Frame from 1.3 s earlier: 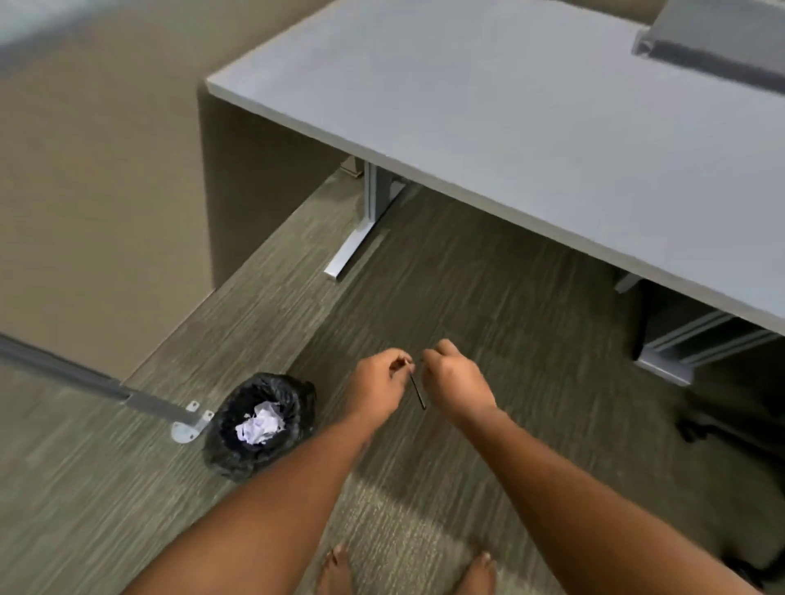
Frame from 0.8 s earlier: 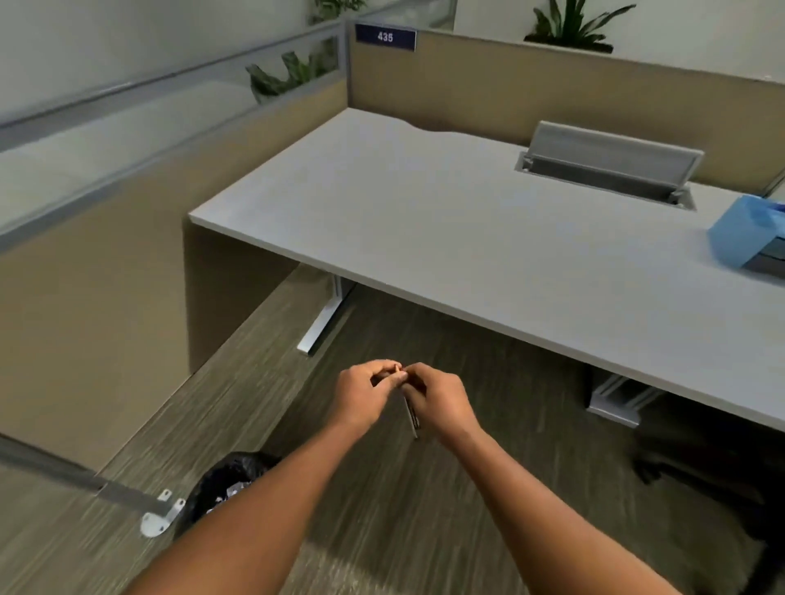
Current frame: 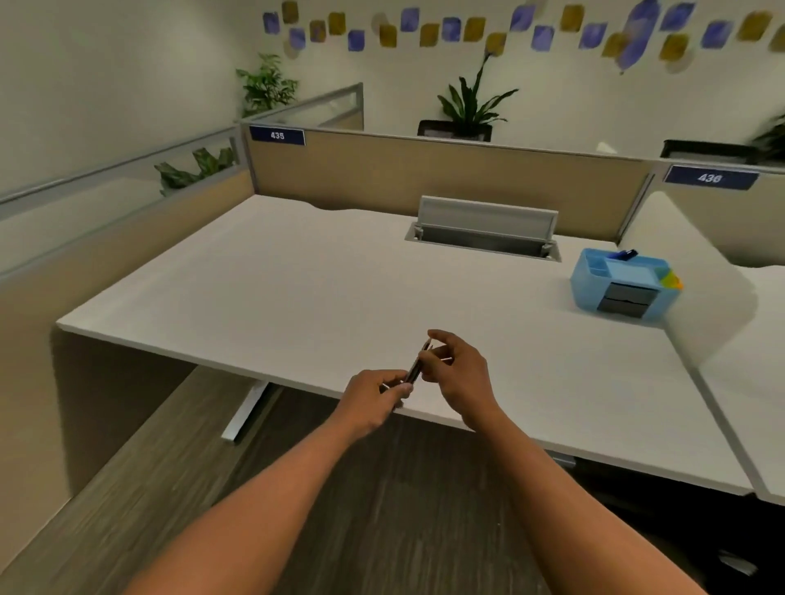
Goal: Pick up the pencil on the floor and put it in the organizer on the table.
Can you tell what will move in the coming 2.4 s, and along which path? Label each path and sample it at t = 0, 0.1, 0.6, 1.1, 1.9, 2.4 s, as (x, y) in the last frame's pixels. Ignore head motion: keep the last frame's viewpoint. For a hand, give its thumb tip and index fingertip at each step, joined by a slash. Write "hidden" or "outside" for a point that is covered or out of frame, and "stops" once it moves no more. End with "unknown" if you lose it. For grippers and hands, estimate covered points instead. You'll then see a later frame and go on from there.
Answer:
black pencil: (417, 367) (429, 359) (459, 313) (488, 284) (601, 248) (596, 263)
left hand: (410, 385)/(411, 372) (419, 378)/(420, 366) (445, 326)/(452, 326) (473, 294)/(480, 293) (477, 250)/(475, 245) (467, 251)/(464, 246)
right hand: (423, 352)/(426, 332) (435, 346)/(439, 321) (475, 303)/(472, 300) (504, 275)/(500, 276) (619, 244)/(616, 245) (602, 273)/(604, 259)

